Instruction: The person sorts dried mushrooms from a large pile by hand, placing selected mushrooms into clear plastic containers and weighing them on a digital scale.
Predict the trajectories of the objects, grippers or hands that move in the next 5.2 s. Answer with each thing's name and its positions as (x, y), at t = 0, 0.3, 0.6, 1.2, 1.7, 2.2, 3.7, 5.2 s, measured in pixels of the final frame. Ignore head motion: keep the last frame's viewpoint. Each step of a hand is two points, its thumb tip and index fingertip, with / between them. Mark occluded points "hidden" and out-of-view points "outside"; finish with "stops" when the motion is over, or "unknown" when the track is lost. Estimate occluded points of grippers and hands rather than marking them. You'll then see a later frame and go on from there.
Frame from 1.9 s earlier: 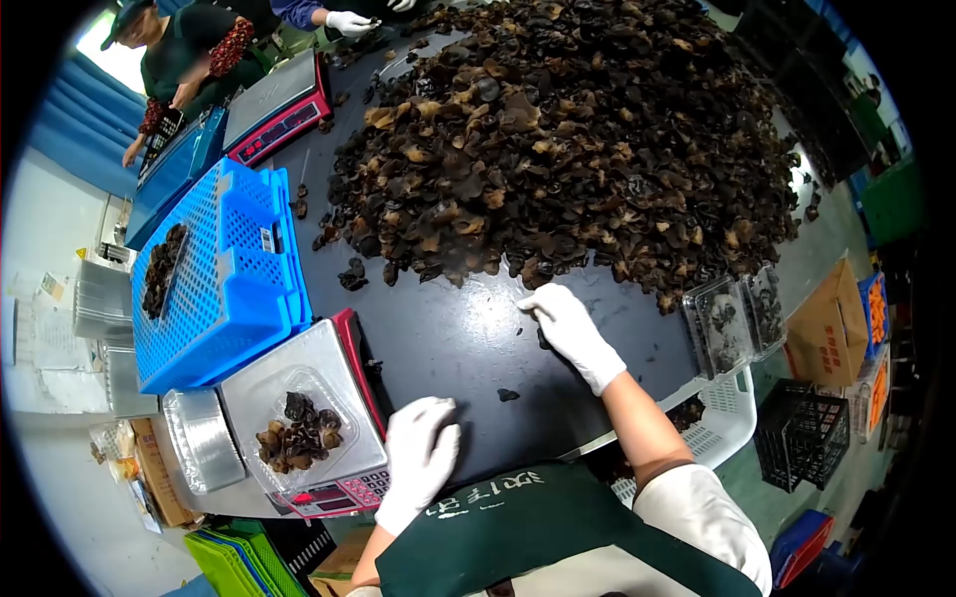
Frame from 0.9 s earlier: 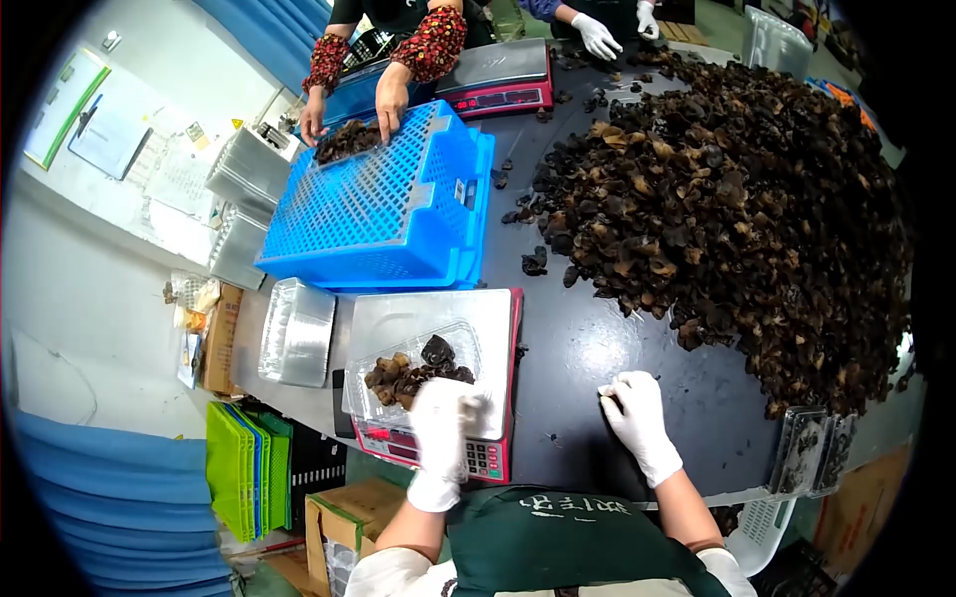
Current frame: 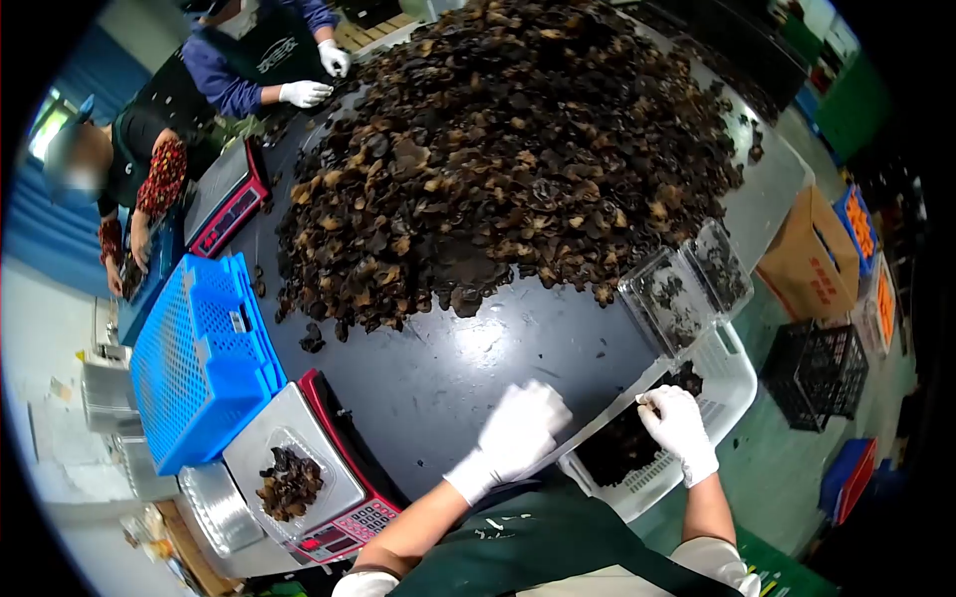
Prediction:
left hand: (540, 435)/(550, 406) (506, 373)/(486, 333) (526, 365)/(502, 332) (622, 382)/(613, 349) (460, 468)/(423, 447) (510, 427)/(486, 394) (453, 340)/(430, 308) (425, 414)/(421, 396)
right hand: (641, 411)/(643, 404) (646, 422)/(644, 414) (671, 432)/(670, 423) (687, 453)/(688, 444) (641, 426)/(637, 414) (632, 417)/(628, 407) (513, 273)/(518, 240) (474, 386)/(467, 376)

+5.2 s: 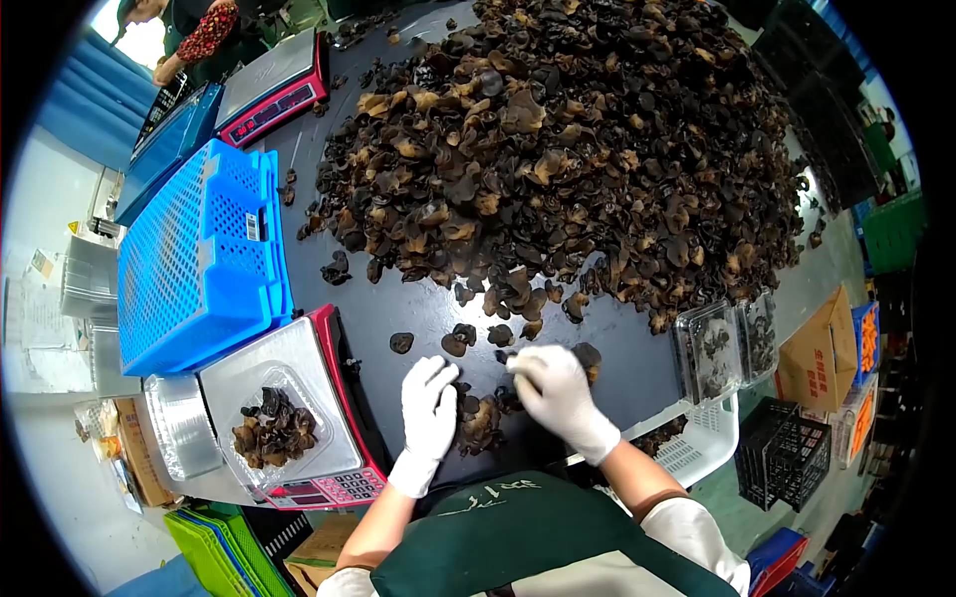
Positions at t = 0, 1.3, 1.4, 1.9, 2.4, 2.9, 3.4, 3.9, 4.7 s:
left hand: (451, 391)/(452, 371) (428, 379)/(428, 356) (430, 386)/(430, 362) (428, 386)/(434, 369) (499, 440)/(502, 399) (442, 379)/(438, 351) (462, 354)/(469, 333) (425, 368)/(435, 357) (461, 391)/(471, 386)
right hand: (517, 379)/(514, 367) (529, 371)/(515, 362) (556, 395)/(541, 387) (515, 392)/(510, 381) (590, 445)/(585, 429) (588, 374)/(592, 355) (580, 401)/(576, 375) (523, 289)/(534, 254) (497, 409)/(490, 393)

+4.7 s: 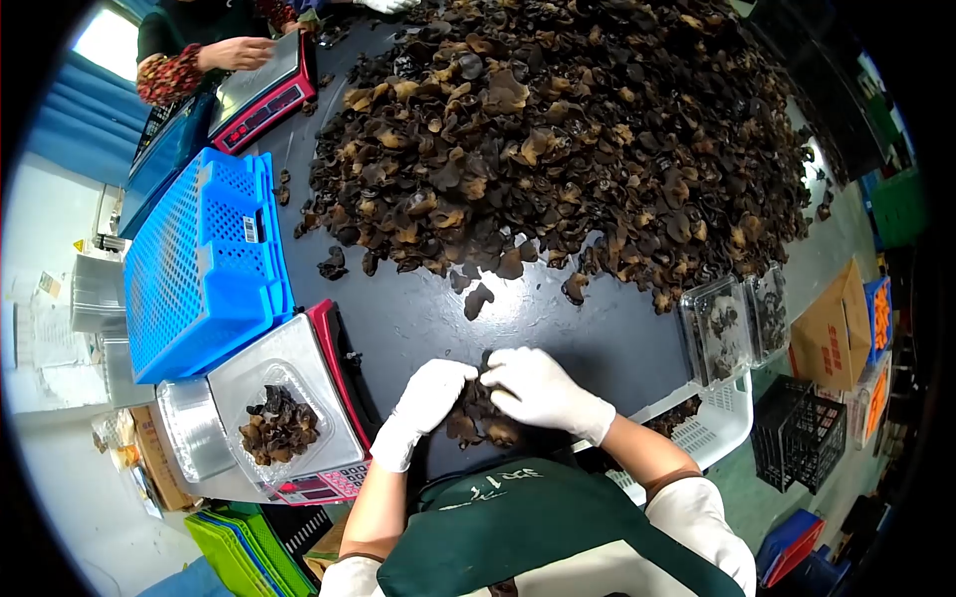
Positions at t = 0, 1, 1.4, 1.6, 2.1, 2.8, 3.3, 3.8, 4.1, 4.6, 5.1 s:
clear plastic container: (278, 422) (278, 422) (278, 422) (278, 422) (278, 422) (278, 422) (278, 422) (305, 414) (304, 416) (311, 413) (304, 419)
handful of dried mushrooms: (481, 413) (482, 401) (482, 401) (482, 401) (470, 408) (461, 416) (432, 393) (312, 413) (316, 405) (330, 398) (322, 404)
left hand: (460, 380)/(470, 374) (457, 340)/(464, 327) (416, 314)/(399, 288) (426, 309)/(419, 286) (458, 426)/(454, 403) (419, 448)/(407, 427) (278, 451)/(255, 428) (317, 451)/(263, 414) (315, 462)/(249, 419) (213, 476)/(209, 451) (342, 424)/(308, 390)
right hand: (497, 397)/(489, 381) (481, 305)/(475, 270) (502, 293)/(494, 278) (491, 289)/(481, 274) (497, 446)/(475, 406) (499, 424)/(488, 396) (420, 425)/(391, 396) (329, 437)/(263, 388) (325, 437)/(279, 370) (434, 325)/(422, 294) (293, 366)/(292, 352)

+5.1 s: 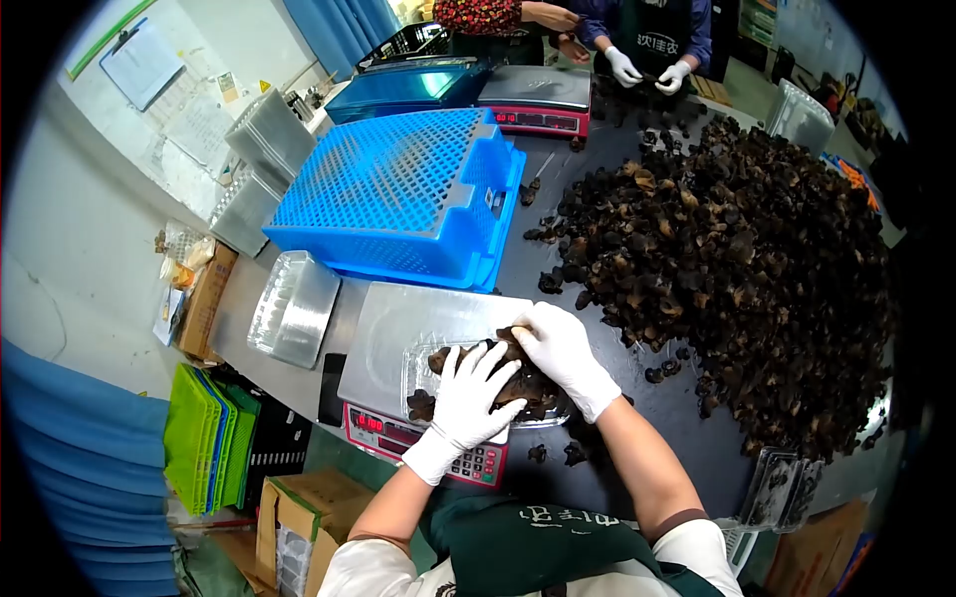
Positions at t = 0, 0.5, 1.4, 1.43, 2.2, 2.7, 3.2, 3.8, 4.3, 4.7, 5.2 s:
clear plastic container: (490, 381) (487, 381) (481, 384) (481, 384) (480, 382) (473, 384) (469, 378) stops
handful of dried mushrooms: (505, 379) (494, 379) (489, 381) (489, 381) (489, 381) (477, 374) stops
left hand: (521, 404)/(515, 360) (429, 389)/(414, 356) (399, 395)/(395, 378) (399, 395)/(395, 378) (397, 391)/(396, 379) (395, 392)/(394, 379) (449, 406)/(456, 383) (493, 415)/(499, 376) unknown
right hand: (516, 334)/(519, 324) (635, 369)/(636, 351) (560, 415)/(557, 392) (559, 417)/(557, 391) (560, 420)/(560, 389) (554, 409)/(556, 404) (641, 528)/(639, 520) (536, 397)/(535, 389) (541, 394)/(537, 383) (530, 404)/(521, 395) (606, 455)/(605, 446)

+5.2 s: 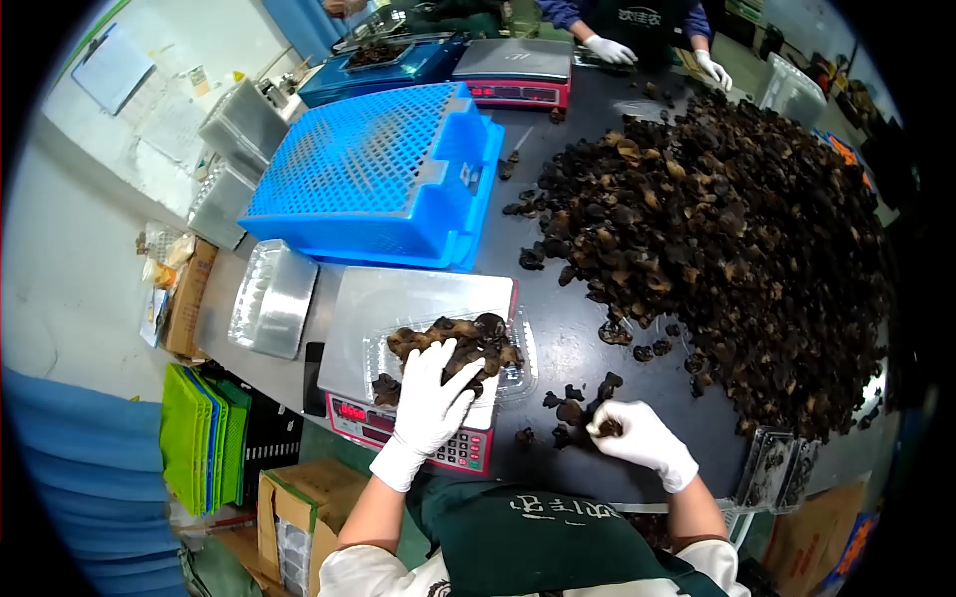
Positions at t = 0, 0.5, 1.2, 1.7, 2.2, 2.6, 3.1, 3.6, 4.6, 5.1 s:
clear plastic container: (448, 361) (448, 361) (448, 361) (448, 361) (448, 361) (444, 346) (409, 213) (338, 140) stops
clear plastic container: hidden hidden hidden hidden hidden hidden hidden hidden (275, 297) (405, 347)
handful of dried mushrooms: (459, 352) (459, 352) (459, 352) (459, 352) (459, 352) (443, 345) (406, 210) (338, 139) stops
left hand: (472, 394)/(477, 361) (536, 434)/(550, 414) (564, 433)/(580, 422) (370, 364)/(378, 347) (322, 381)/(321, 361) (369, 369)/(374, 357) (340, 248)/(342, 239) (307, 214)/(300, 206) (242, 293)/(243, 295) (353, 386)/(353, 382)
right hand: (594, 440)/(593, 430) (629, 446)/(633, 432) (600, 404)/(602, 393) (511, 393)/(503, 368) (568, 399)/(564, 375) (530, 370)/(527, 339) (476, 214)/(479, 196) (563, 294)/(555, 281) (549, 431)/(551, 425) (572, 438)/(572, 412)

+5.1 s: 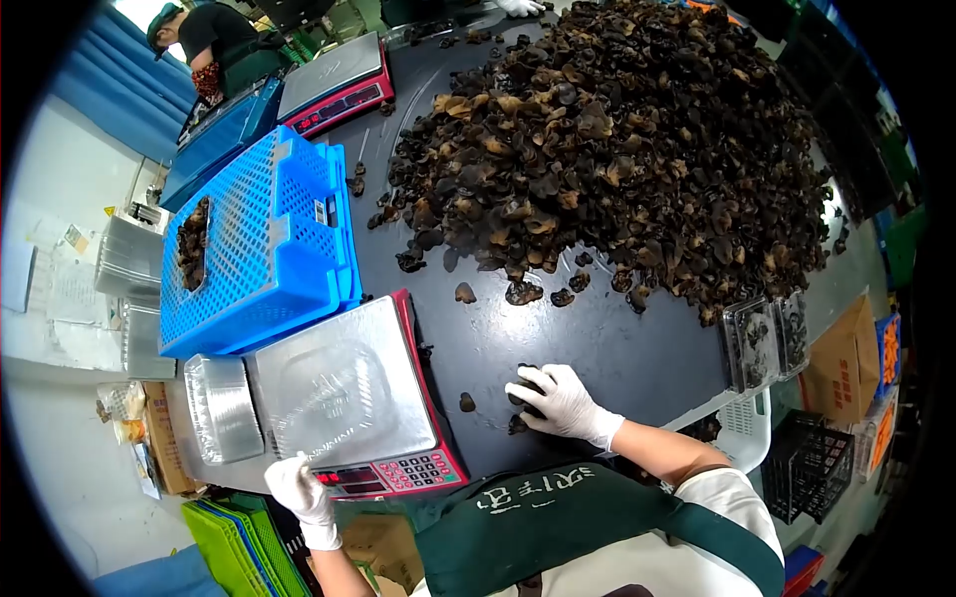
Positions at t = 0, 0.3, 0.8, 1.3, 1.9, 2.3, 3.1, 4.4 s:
small bunch of dried mushrooms: (523, 293) (523, 293) (523, 293) (523, 293) (525, 292) (523, 289) (555, 329) (363, 402)
left hand: (302, 462)/(299, 458) (401, 478)/(390, 464) (527, 429)/(525, 412) (485, 303)/(477, 274) (512, 274)/(494, 272) (511, 294)/(493, 277) (367, 401)/(364, 395) (420, 417)/(411, 396)
right hand: (528, 414)/(513, 390) (517, 415)/(514, 401) (563, 423)/(566, 417) (558, 293)/(565, 271) (563, 307)/(561, 290) (536, 303)/(536, 282) (552, 310)/(537, 311) (527, 297)/(524, 289)

